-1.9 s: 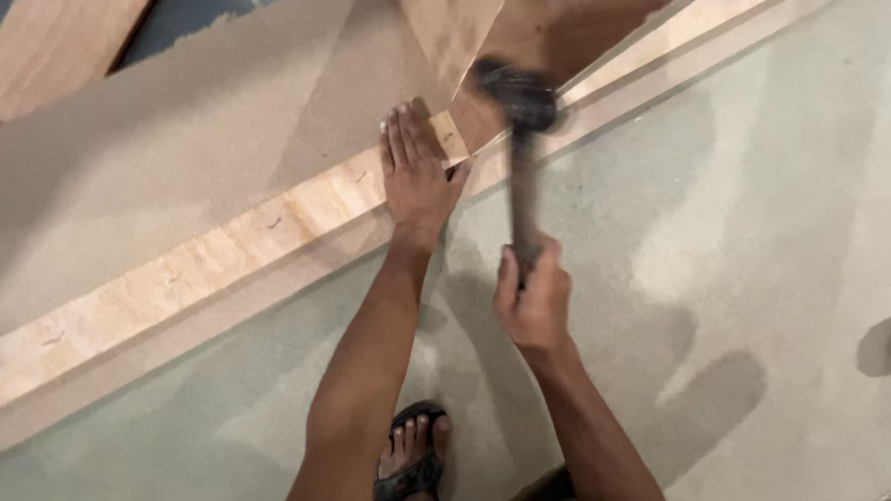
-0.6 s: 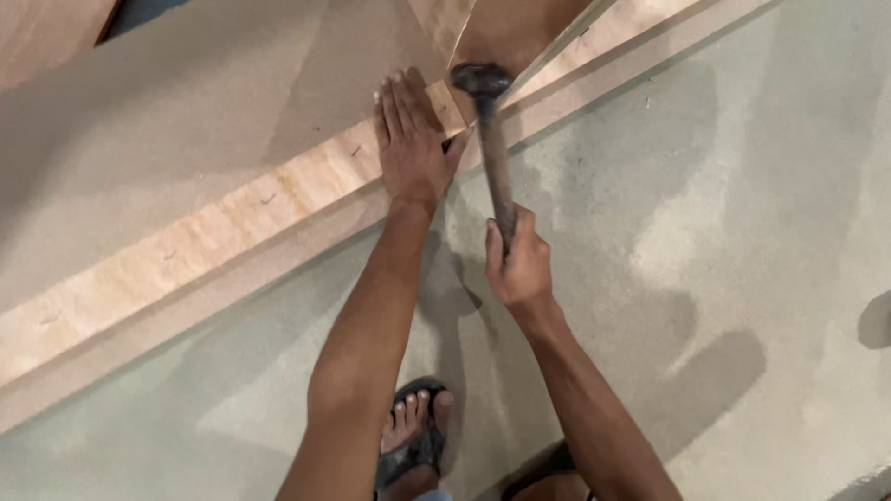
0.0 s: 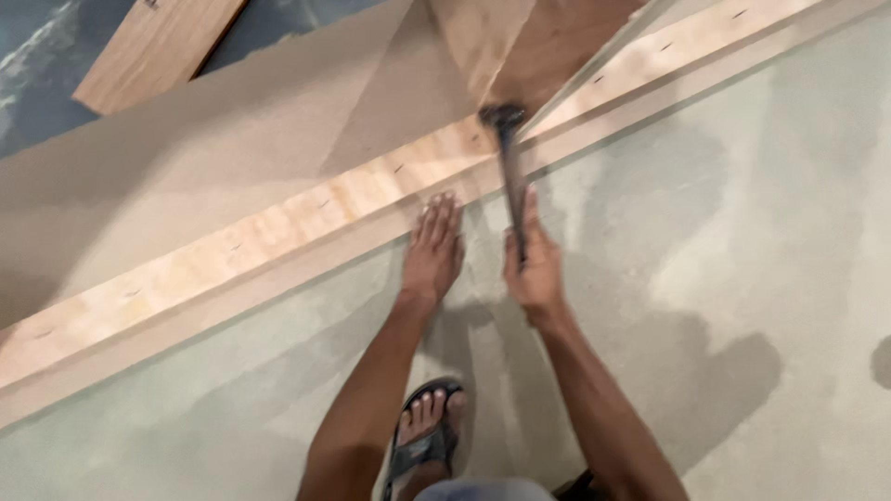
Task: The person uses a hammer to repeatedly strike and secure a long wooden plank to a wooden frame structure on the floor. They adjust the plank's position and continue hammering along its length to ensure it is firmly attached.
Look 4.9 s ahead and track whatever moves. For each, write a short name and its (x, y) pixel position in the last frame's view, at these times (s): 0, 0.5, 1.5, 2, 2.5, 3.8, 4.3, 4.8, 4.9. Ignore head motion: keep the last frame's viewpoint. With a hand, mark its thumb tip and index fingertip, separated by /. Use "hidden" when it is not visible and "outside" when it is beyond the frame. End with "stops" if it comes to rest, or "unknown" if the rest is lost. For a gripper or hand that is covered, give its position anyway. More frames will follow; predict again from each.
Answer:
ball-peen hammer with wooden handle: (511, 178) (513, 165) (520, 170) (489, 171) (492, 166) (570, 222) stops
left hand: (460, 239)/(454, 202) (458, 237)/(454, 200) (453, 240)/(448, 202) (449, 244)/(442, 203) (447, 241)/(443, 201) (455, 155)/(444, 114) (452, 153)/(443, 120) (486, 177)/(478, 138) (485, 173)/(477, 133)
right hand: (511, 234)/(537, 187) (510, 227)/(533, 189) (512, 243)/(528, 209) (495, 228)/(504, 182) (496, 227)/(511, 181) (544, 241)/(543, 240) stops

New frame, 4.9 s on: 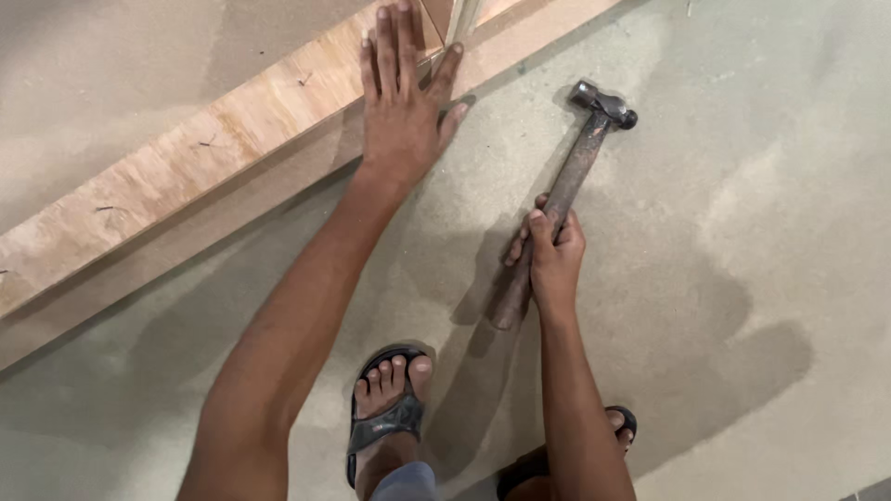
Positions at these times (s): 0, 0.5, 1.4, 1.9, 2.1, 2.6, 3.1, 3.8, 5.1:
ball-peen hammer with wooden handle: (568, 182) (563, 181) (567, 179) (576, 177) (582, 177) (588, 172) (442, 251) (121, 311) (177, 296)
left hand: (467, 101)/(456, 42) (443, 38)/outside (457, 104)/(444, 45) (451, 110)/(439, 55) (424, 98)/(418, 56) outside/(342, 17) (268, 245)/(248, 220) (175, 332)/(132, 287) (183, 332)/(145, 291)
right hand: (537, 210)/(535, 202) (535, 204)/(533, 198) (538, 203)/(535, 197) (548, 200)/(543, 195) (557, 197)/(551, 194) (559, 197)/(555, 191) (426, 308)/(434, 285) (191, 367)/(197, 343) (238, 363)/(246, 345)

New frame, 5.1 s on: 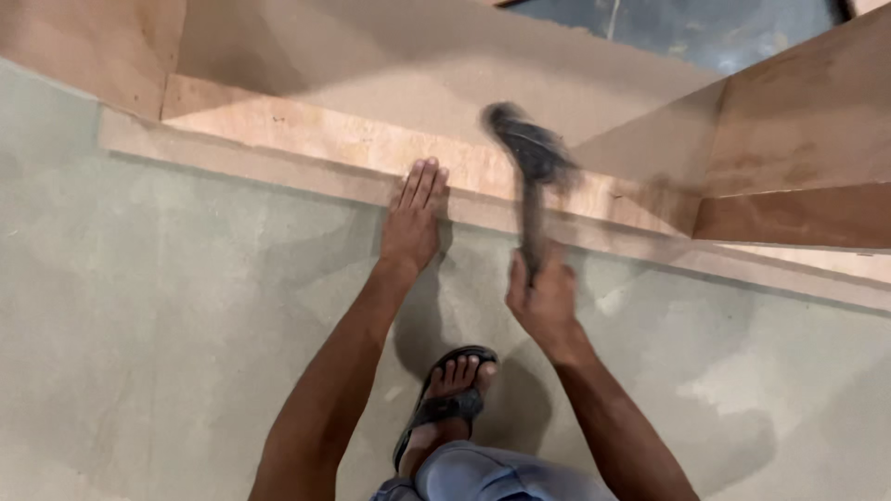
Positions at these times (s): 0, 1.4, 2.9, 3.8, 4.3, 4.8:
ball-peen hammer with wooden handle: (532, 202) (575, 228) (513, 184) (437, 177) (453, 167) (464, 139)
left hand: (425, 218)/(440, 177) (429, 223)/(436, 185) (393, 213)/(386, 175) (376, 215)/(376, 166) stops
right hand: (518, 266)/(529, 260) (533, 255)/(536, 249) (497, 224)/(503, 212) (466, 225)/(476, 211) (473, 216)/(475, 217) (476, 216)/(489, 218)

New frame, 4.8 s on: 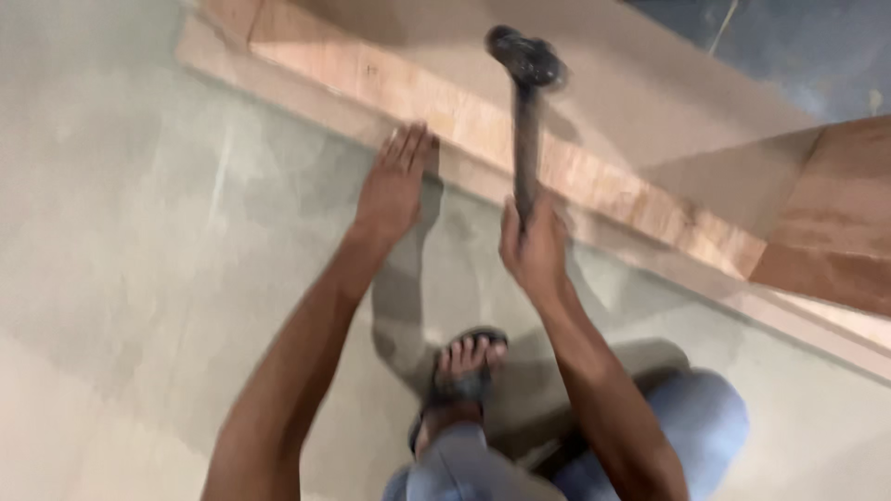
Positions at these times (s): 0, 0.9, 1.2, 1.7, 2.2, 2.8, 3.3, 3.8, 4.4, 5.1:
ball-peen hammer with wooden handle: (525, 136) (477, 151) (495, 180) (448, 154) (481, 104) (524, 170) (440, 136) (441, 145) (454, 135) (387, 268)
left hand: (405, 189)/(427, 136) (401, 183)/(416, 131) (399, 196)/(400, 151) (405, 208)/(405, 167) (404, 200)/(402, 156) (404, 201)/(402, 161) (405, 204)/(403, 162) (404, 206)/(402, 165) (402, 203)/(398, 160) (241, 228)/(203, 200)
right hand: (513, 218)/(526, 223) (482, 211)/(496, 208) (490, 216)/(504, 211) (456, 194)/(464, 169) (468, 183)/(476, 176) (468, 187)/(471, 201) (444, 188)/(456, 174) (446, 188)/(461, 179) (458, 193)/(471, 188) (290, 154)/(271, 112)

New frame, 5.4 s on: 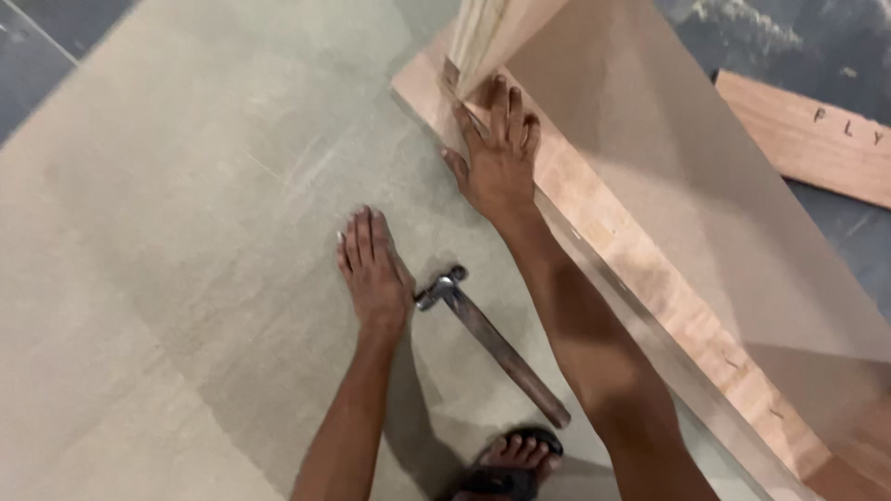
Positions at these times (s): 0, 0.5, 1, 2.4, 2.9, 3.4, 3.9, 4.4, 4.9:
ball-peen hammer with wooden handle: (493, 342) (493, 342) (493, 342) (502, 373) (564, 396) (578, 415) (580, 410) (601, 382) (702, 432)
left hand: (388, 252)/(374, 211) (378, 245)/(363, 208) (397, 256)/(384, 222) (477, 316)/(479, 290) (548, 335)/(552, 305) (569, 354)/(575, 325) (564, 354)/(574, 327) (623, 358)/(649, 338) (661, 400)/(684, 376)
right hand: (446, 156)/(459, 106) (497, 216)/(520, 169) (576, 307)/(598, 264) (677, 323)/(688, 305) (650, 323)/(661, 294) (678, 331)/(664, 290) (670, 319)/(658, 288) (602, 421)/(627, 397) outside/(740, 498)

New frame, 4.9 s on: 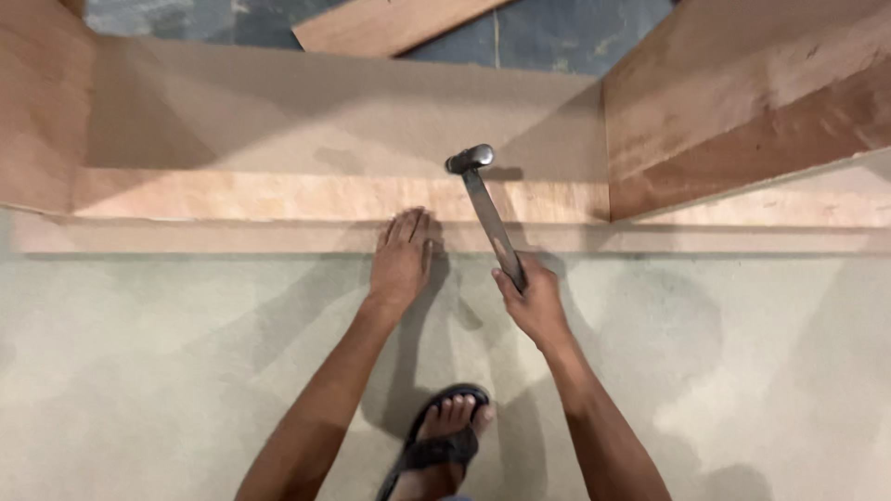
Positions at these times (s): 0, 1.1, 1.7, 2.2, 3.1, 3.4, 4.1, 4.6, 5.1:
ball-peen hammer with wooden handle: (491, 225) (489, 218) (541, 180) (571, 207) (553, 215) (490, 190) (487, 202) (466, 207) (469, 210)
left hand: (428, 244)/(423, 211) (432, 245)/(415, 207) (425, 242)/(409, 238) (431, 239)/(406, 204) (430, 244)/(407, 231) (425, 237)/(409, 198) (419, 238)/(404, 218) (418, 238)/(402, 210) (422, 240)/(409, 222)
right hand: (499, 269)/(510, 251) (499, 256)/(511, 259) (518, 254)/(524, 253) (508, 256)/(514, 252) (507, 254)/(516, 248) (495, 251)/(506, 245) (478, 246)/(487, 241) (473, 251)/(485, 242) (474, 255)/(487, 250)

